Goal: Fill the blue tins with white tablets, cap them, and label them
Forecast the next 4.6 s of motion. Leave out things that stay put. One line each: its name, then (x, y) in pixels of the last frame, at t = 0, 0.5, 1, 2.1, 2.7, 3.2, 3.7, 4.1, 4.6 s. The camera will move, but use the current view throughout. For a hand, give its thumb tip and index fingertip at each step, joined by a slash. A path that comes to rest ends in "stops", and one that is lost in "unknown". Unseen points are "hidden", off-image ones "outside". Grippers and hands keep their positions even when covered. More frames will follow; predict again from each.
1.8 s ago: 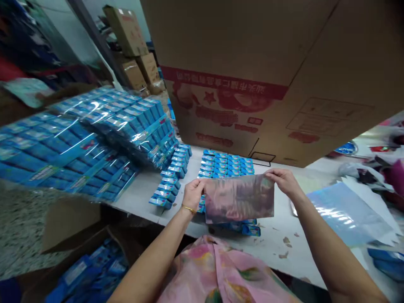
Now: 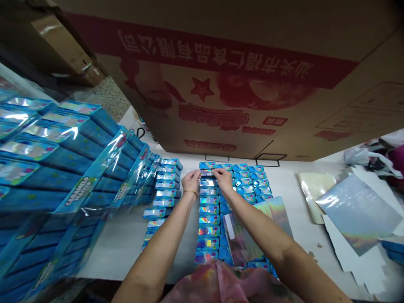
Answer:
holographic label sheet: (259, 231) (259, 231) (259, 231) (259, 226) (257, 224) (259, 226) (262, 212) stops
batch of blue tins: (208, 237) (208, 237) (208, 237) (207, 232) (180, 225) stops
holographic label strip: (207, 173) (203, 166) (204, 165) hidden hidden hidden hidden hidden hidden
holographic label strip: hidden hidden hidden hidden hidden hidden (247, 236) (247, 275) (236, 270)
left hand: (200, 170)/(200, 171) (198, 164)/(198, 164) (199, 170)/(199, 164) (222, 234)/(220, 214) (207, 258)/(209, 239) (238, 223)/(235, 223) (235, 210)/(232, 204) (242, 285)/(232, 265) (229, 273)/(220, 257)
right hand: (213, 169)/(211, 172) (209, 163)/(208, 165) (212, 170)/(207, 166) (253, 230)/(247, 223) (267, 227)/(261, 219) (241, 227)/(235, 218) (271, 260)/(268, 262) (259, 277)/(257, 277) (246, 277)/(245, 280)

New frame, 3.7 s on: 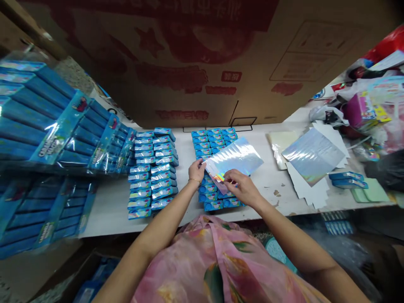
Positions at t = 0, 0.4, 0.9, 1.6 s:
holographic label strip: (213, 176) (214, 201) (210, 205) (211, 206)
left hand: (206, 163)/(205, 160) (209, 207)/(204, 199) (203, 207)/(197, 200) (195, 198)/(193, 195)
right hand: (226, 182)/(224, 184) (222, 199)/(223, 202) (217, 207)/(217, 210) (222, 216)/(215, 208)

